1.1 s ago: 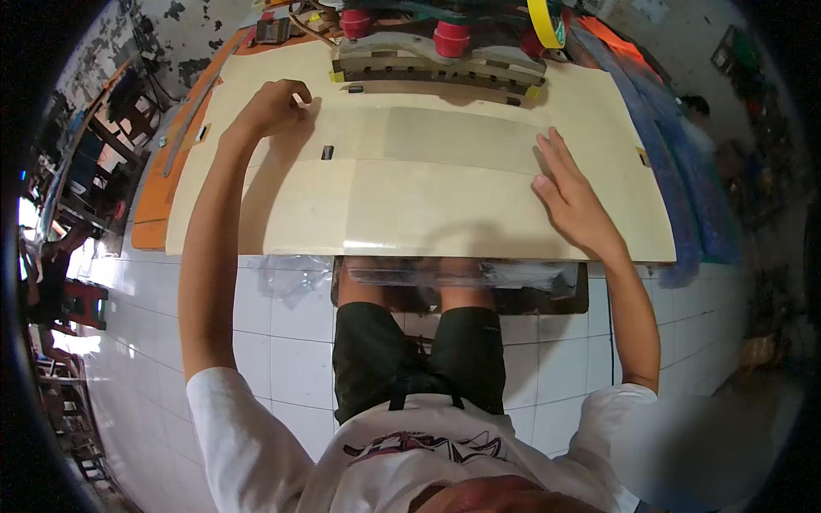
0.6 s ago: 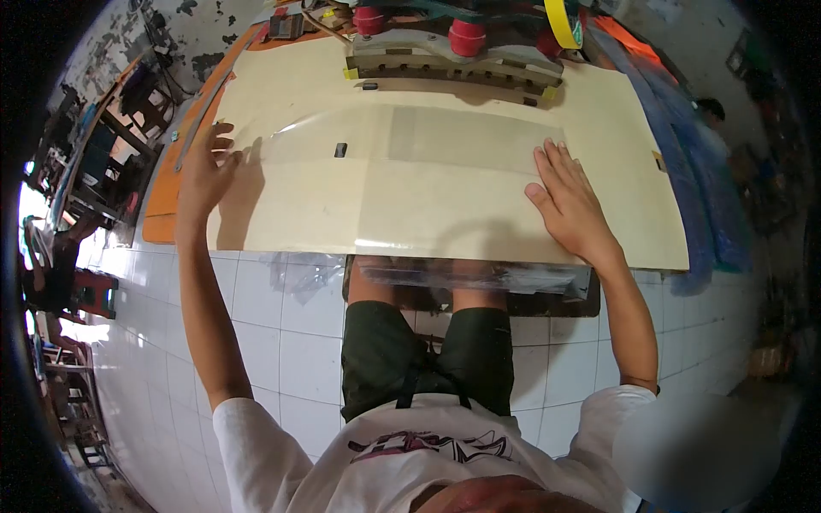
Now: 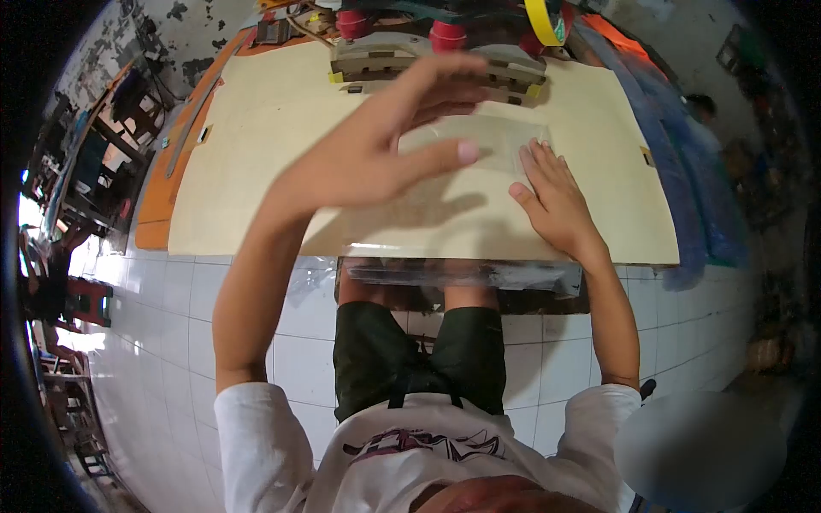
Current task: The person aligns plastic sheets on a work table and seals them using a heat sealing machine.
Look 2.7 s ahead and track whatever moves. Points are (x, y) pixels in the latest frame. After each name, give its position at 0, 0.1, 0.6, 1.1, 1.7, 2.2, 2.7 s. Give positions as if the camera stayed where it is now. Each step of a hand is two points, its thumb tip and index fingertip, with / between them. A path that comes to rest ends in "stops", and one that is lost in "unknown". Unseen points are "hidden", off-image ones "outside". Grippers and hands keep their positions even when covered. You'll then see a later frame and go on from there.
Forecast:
clear plastic sheet: (446, 182) (454, 178) (459, 175) (473, 180) (705, 165) (686, 133) (691, 174)
left hand: (464, 153)/(477, 72) (435, 181)/(436, 116) (457, 199)/(445, 152) (467, 216)/(466, 164) (471, 225)/(467, 179) (483, 226)/(462, 184) (468, 233)/(455, 181)
right hand: (516, 188)/(528, 149) (515, 188)/(529, 149) (551, 147)/(560, 124) (526, 135)/(539, 150) (752, 170)/(747, 167) (692, 118)/(689, 118) (713, 205)/(726, 211)

